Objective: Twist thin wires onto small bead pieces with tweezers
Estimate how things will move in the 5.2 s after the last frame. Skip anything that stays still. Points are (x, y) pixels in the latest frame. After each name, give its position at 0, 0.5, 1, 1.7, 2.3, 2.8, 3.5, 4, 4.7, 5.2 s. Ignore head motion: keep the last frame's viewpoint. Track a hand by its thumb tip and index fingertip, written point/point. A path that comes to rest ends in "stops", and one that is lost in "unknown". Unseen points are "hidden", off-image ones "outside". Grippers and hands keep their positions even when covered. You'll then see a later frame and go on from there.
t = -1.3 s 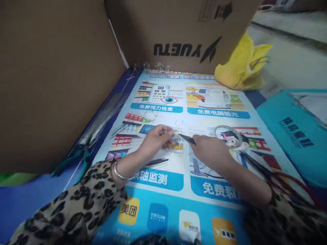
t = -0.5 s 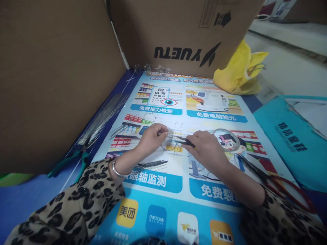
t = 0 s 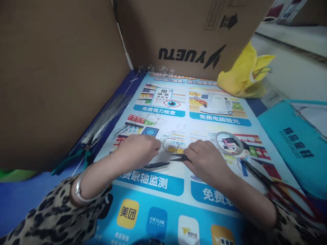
black needle-nose pliers: (182, 158) (178, 160) (181, 159) (175, 184) (185, 174) (185, 167) (194, 150) (204, 141) (208, 137) (206, 137)
short thin wire: hidden hidden hidden (169, 164) (173, 155) (178, 155) (185, 146) (189, 139) (192, 140) (192, 139)
left hand: (155, 149)/(153, 152) (147, 162)/(152, 167) (150, 166)/(159, 167) (156, 170)/(160, 171) (158, 161)/(161, 164) (167, 157)/(166, 159) (179, 141)/(177, 143) (184, 135)/(186, 138) (193, 136)/(189, 137) (194, 136)/(192, 135)
right hand: (184, 159)/(187, 157) (183, 157)/(185, 158) (185, 156)/(184, 156) (178, 174)/(172, 170) (182, 164)/(181, 166) (188, 161)/(182, 159) (197, 150)/(190, 148) (195, 143)/(194, 141) (194, 144)/(196, 143) (194, 145)/(196, 145)

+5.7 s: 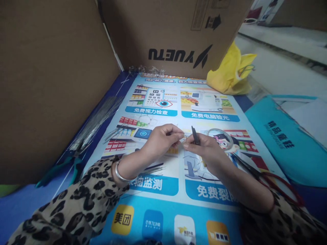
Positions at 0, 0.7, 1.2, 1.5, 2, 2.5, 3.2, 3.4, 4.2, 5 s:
black needle-nose pliers: (196, 136) (191, 139) (189, 142) (188, 141) (188, 141) (189, 142) (183, 146) (183, 145) (181, 146) (187, 148)
short thin wire: (184, 138) (176, 132) (176, 133) (176, 133) (176, 134) (178, 138) (174, 142) hidden hidden hidden
left hand: (185, 135)/(183, 136) (173, 124)/(171, 127) (177, 129)/(175, 132) (176, 130)/(175, 133) (176, 125)/(173, 129) (179, 130)/(178, 132) (178, 134)/(177, 137) (178, 135)/(179, 139) (179, 135)/(179, 139) (181, 147)/(185, 145)
right hand: (184, 145)/(187, 145) (192, 139)/(194, 140) (193, 136)/(197, 139) (192, 136)/(196, 139) (194, 137)/(195, 142) (190, 144)/(192, 146) (193, 139)/(193, 141) (193, 139)/(193, 140) (190, 139)/(190, 139) (189, 149)/(191, 153)

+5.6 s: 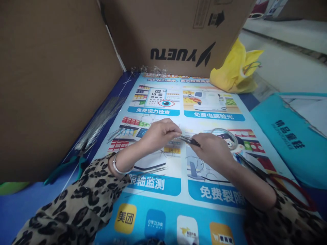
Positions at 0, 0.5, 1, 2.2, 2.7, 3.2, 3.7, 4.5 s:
looped silver wire piece: hidden (169, 144) (171, 145) (177, 153) (178, 155) (178, 153) (180, 151) (180, 149)
left hand: (179, 133)/(182, 136) (169, 132)/(174, 127) (169, 140)/(168, 139) (174, 151)/(173, 143) (174, 153)/(177, 143) (174, 149)/(176, 143) (175, 149)/(176, 143) (177, 149)/(177, 144)
right hand: (192, 142)/(196, 145) (193, 141)/(196, 142) (195, 142)/(194, 143) (193, 138)/(193, 140) (195, 139)/(193, 139) (194, 137)/(196, 140) stops

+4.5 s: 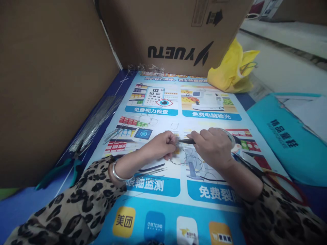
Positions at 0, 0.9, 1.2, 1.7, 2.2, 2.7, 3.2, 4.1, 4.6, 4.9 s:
black needle-nose pliers: (188, 141) (188, 140) (189, 139) (208, 132) (206, 130) (196, 139) (189, 144) (189, 146) (186, 146) (185, 145)
looped silver wire piece: (179, 150) (179, 151) (179, 149) (176, 141) (176, 140) (177, 142) (178, 148) stops
left hand: (176, 149)/(176, 144) (177, 150)/(176, 144) (178, 147)/(175, 143) (173, 134)/(168, 133) (173, 134)/(168, 132) (174, 139)/(171, 135) (174, 147)/(175, 141) stops
right hand: (192, 136)/(197, 139) (192, 138)/(194, 140) (195, 139)/(194, 140) (196, 130)/(194, 130) (195, 131)/(194, 136) (198, 138)/(199, 138) (193, 139)/(195, 141) (190, 140)/(195, 140) (195, 139)/(194, 139) (195, 139)/(193, 138)

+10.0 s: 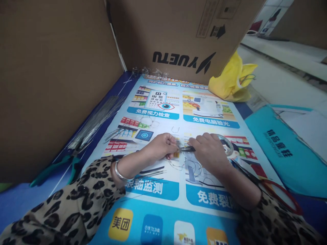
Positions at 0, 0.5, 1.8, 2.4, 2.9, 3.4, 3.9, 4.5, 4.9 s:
black needle-nose pliers: (188, 149) (188, 150) (192, 142) (190, 147) stops
looped silver wire piece: (178, 152) (178, 153) (177, 148) stops
left hand: (178, 150)/(175, 144) (178, 151)/(176, 145) (175, 147)/(173, 142) (172, 144)/(174, 143) (174, 142)/(173, 141) stops
right hand: (196, 144)/(192, 144) (193, 143)/(193, 145) (197, 139)/(199, 141) (195, 143)/(197, 146) stops

